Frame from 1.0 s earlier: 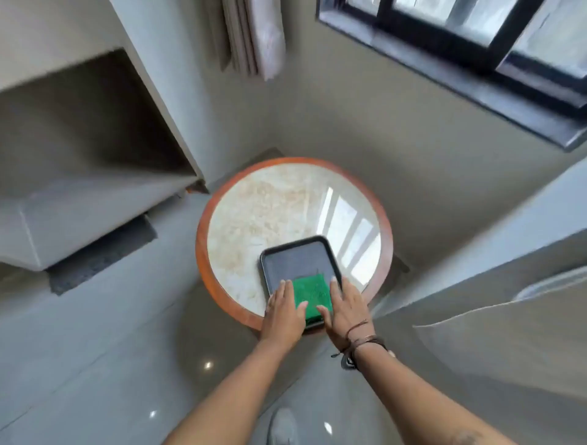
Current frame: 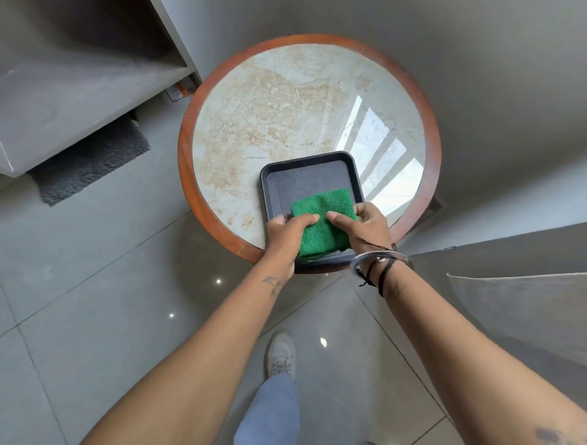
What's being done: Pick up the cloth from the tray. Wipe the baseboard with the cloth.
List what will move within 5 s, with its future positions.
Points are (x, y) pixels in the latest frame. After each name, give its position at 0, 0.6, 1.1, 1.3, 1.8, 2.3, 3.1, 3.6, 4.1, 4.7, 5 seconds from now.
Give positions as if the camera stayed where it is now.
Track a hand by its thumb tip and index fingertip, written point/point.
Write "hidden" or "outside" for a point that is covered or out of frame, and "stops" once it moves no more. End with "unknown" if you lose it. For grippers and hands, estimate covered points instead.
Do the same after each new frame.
green folded cloth: (324, 222) (390, 357) (376, 314) (398, 306) (412, 315) (410, 313) (433, 352) (407, 312) (428, 340) (452, 370) (430, 341)
left hand: (319, 219)/(307, 218) (383, 353)/(380, 340) (385, 322)/(381, 317) (402, 317)/(399, 309) (418, 317)/(410, 304) (417, 314)/(405, 305) (428, 337)/(436, 334) (394, 298)/(409, 295) (422, 330)/(433, 329) (449, 359)/(455, 355) (419, 329)/(431, 324)
right hand: (328, 217)/(351, 216) (407, 351)/(411, 330) (458, 326)/(460, 298) (451, 322)/(449, 291) (457, 327)/(450, 302) (458, 326)/(451, 296) (467, 345)/(461, 319) (468, 347)/(465, 318) (462, 348)/(466, 318) stops

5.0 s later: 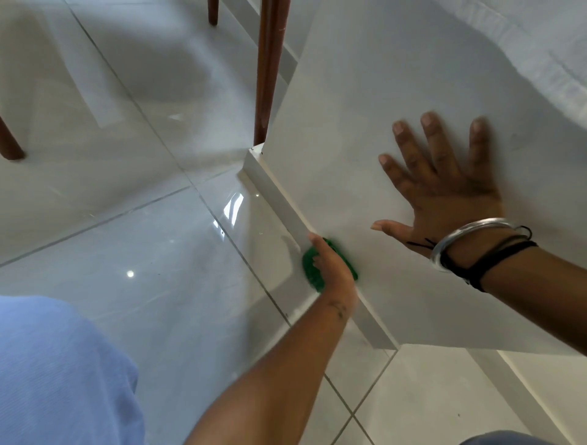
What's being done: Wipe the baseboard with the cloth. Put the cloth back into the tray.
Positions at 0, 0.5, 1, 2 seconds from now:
green folded cloth: (328, 264) (304, 235) (320, 257) hidden
left hand: (311, 230)/(328, 246) (302, 214)/(304, 228) (335, 263)/(325, 260) unknown
right hand: (379, 221)/(390, 149) (373, 222)/(385, 148) (366, 223)/(386, 150) unknown

